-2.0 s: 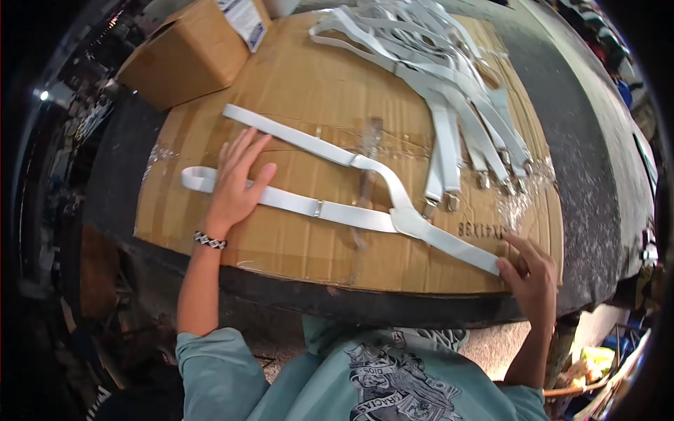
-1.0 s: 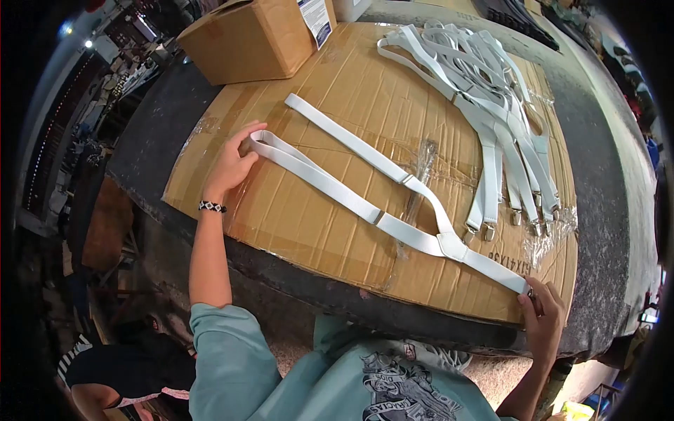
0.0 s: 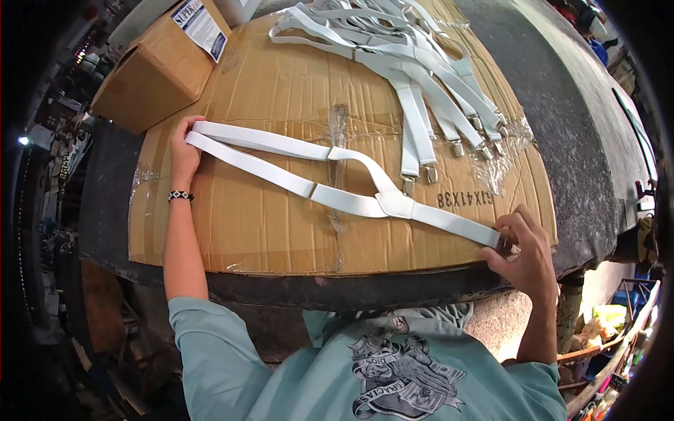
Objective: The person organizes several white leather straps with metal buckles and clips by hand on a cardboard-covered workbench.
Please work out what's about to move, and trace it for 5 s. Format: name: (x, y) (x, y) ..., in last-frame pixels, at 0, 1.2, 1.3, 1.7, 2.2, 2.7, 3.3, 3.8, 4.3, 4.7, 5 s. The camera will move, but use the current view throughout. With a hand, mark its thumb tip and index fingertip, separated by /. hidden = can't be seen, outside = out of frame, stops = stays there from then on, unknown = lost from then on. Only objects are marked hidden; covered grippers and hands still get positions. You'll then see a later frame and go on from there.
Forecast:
white Y-shaped suspenders with metal clips: (394, 204) (443, 178) (449, 183) (460, 191) (435, 191) (442, 175) (474, 130) (464, 186) (503, 211) (437, 188) (415, 141)
left hand: (200, 131)/(203, 119) (186, 178)/(188, 171) (190, 185)/(192, 178) (195, 196)/(200, 182) (191, 189)/(194, 178) (168, 182)/(169, 172) (180, 144)/(177, 136) (183, 168)/(172, 153) (185, 163)/(174, 151) (183, 164)/(175, 151) (176, 164)/(172, 151)
right hand: (486, 251)/(502, 232) (530, 196)/(533, 188) (534, 194)/(538, 185) (543, 192)/(545, 184) (519, 198)/(531, 193) (550, 171)/(556, 174) (594, 155)/(597, 148) (596, 205)/(599, 202) (612, 232)/(616, 231) (580, 197)/(586, 192) (560, 140)/(560, 134)

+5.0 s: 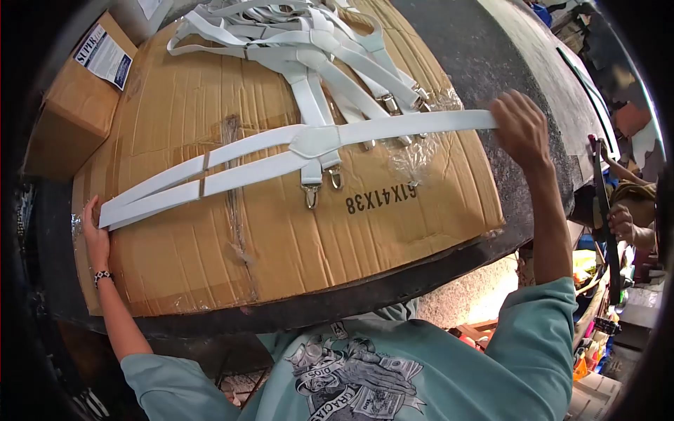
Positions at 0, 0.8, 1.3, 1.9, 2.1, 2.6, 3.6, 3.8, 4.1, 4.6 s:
white Y-shaped suspenders with metal clips: (315, 141) (362, 171) (309, 172) (324, 159) (441, 179) (383, 150) (376, 121) (357, 112) (327, 148) (218, 216)
left hand: (101, 210)/(95, 197) (104, 198)/(100, 187) (109, 192)/(104, 180) (106, 195)/(104, 180) (113, 192)/(105, 181) (113, 195)/(106, 181) (107, 190)/(105, 185) (93, 204)/(91, 200) (92, 254)/(84, 245) (72, 265)/(70, 262)
right hand: (497, 111)/(497, 104) (554, 164)/(557, 164) (512, 158)/(520, 162) (538, 141)/(548, 145) (577, 174)/(581, 179) (556, 145)/(560, 147) (524, 132)/(524, 127) (521, 124)/(521, 117) (496, 132)/(495, 134) (288, 227)/(297, 209)

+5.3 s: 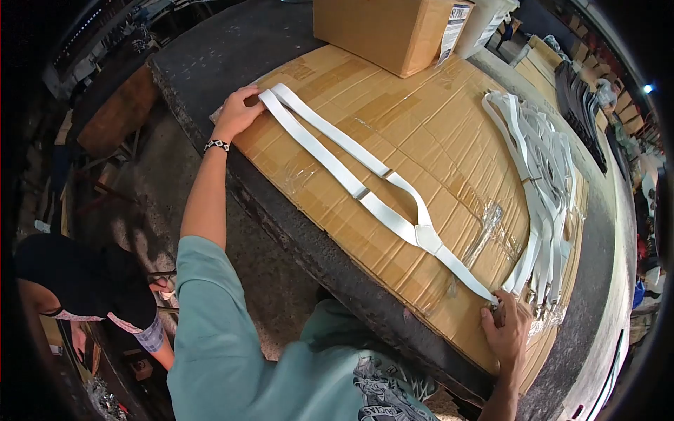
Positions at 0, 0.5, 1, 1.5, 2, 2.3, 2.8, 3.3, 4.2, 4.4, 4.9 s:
white Y-shaped suspenders with metal clips: (427, 238) (420, 236) (389, 232) (425, 230) stops
white Y-shaped suspenders with metal clips: (553, 205) (553, 205) (553, 205) (553, 205) (563, 248) (535, 258) (503, 277) (496, 277) (480, 323) (480, 323) (480, 317)
small brown rubbing block: hidden hidden hidden hidden hidden hidden hidden (530, 307) (510, 340) stops
left hand: (266, 101)/(258, 90) (263, 97)/(258, 87) (255, 101)/(258, 82) (370, 65)/(378, 55) (577, 249)/(567, 270) (554, 272)/(553, 283) (535, 289)/(536, 292) (527, 288)/(529, 283) (496, 321)/(511, 318) (495, 319)/(509, 315) (493, 315)/(511, 309)
right hand: (485, 313)/(497, 296) (490, 307)/(496, 298) (495, 313)/(506, 299) (559, 261)/(564, 262) (576, 289)/(569, 295) (544, 326)/(538, 330) (552, 296)/(542, 298) (531, 311)/(524, 303) (505, 344)/(510, 330) (508, 346)/(514, 330) (503, 339)/(512, 327)

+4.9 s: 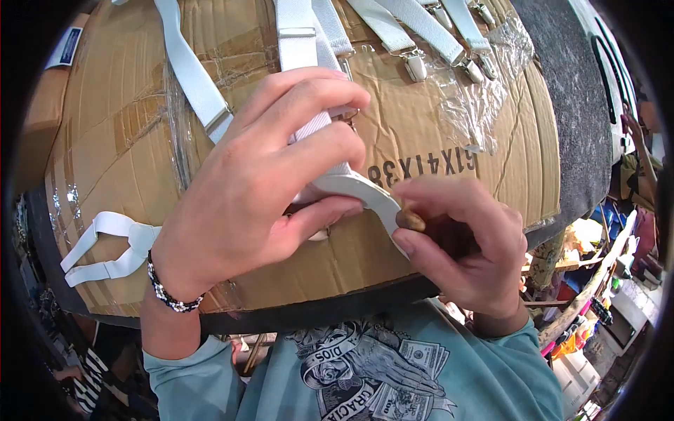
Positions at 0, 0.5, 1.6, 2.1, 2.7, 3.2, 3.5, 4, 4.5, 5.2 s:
white Y-shaped suspenders with metal clips: (348, 185) (341, 189) (343, 189) (349, 183) (350, 179) (346, 175) (355, 175) (346, 173) (354, 174) (349, 177)
small brown rubbing block: (411, 220) (382, 185) (366, 187) (378, 190) (391, 191) (355, 183) (380, 191) (361, 186) (383, 188) (448, 174)
left hand: (333, 203)/(352, 166) (330, 208)/(347, 180) (335, 212)/(339, 181) (334, 208)/(341, 177) (337, 208)/(335, 179) (338, 208)/(333, 177) (336, 206)/(332, 178) (338, 211)/(336, 180) (330, 207)/(333, 178) (332, 206)/(335, 183)
right hand: (401, 231)/(401, 193) (382, 206)/(382, 171) (381, 195)/(377, 179) (389, 196)/(384, 185) (399, 199)/(395, 186) (378, 192)/(367, 176) (392, 200)/(383, 184) (383, 188)/(369, 177) (401, 189)/(389, 183) (449, 188)/(451, 171)

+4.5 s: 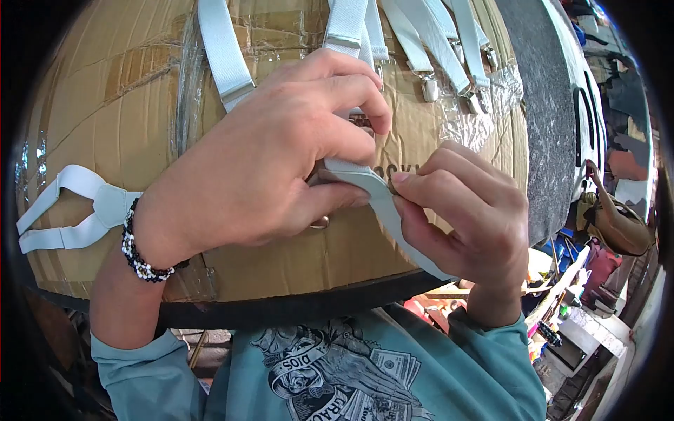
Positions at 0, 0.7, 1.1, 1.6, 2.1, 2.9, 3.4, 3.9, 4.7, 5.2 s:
small brown rubbing block: (393, 187) (451, 183) (391, 180) (376, 185) (391, 188) (387, 182) (400, 184) (391, 175) (370, 178) (400, 197)
left hand: (336, 199)/(350, 169) (338, 198)/(350, 175) (336, 195)/(356, 171) (336, 197)/(354, 170) (335, 196)/(356, 170) (338, 193)/(356, 169) (335, 193)/(355, 169) (350, 199)/(352, 169) (346, 201)/(354, 169) (338, 196)/(352, 169)
right hand: (406, 191)/(404, 183) (449, 195)/(456, 181) (400, 191)/(401, 171) (394, 190)/(394, 179) (403, 196)/(400, 187) (394, 191)/(399, 180) (405, 189)/(414, 179) (390, 185)/(398, 169) (386, 190)/(389, 176) (414, 214)/(425, 204)

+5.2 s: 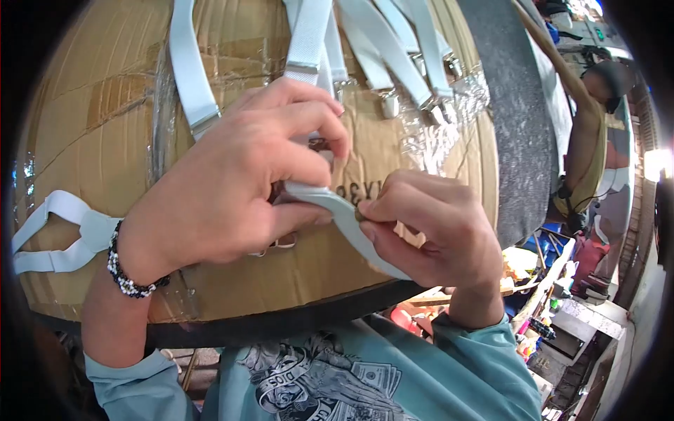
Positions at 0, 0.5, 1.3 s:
white Y-shaped suspenders with metal clips: (314, 196) (306, 195) (301, 207)
small brown rubbing block: (361, 214) (345, 198) (421, 91)
left hand: (302, 217)/(313, 191) (303, 216)/(330, 186) (295, 237)/(312, 207)
right hand: (377, 228)/(385, 219) (356, 209)/(357, 192) (433, 92)/(419, 83)

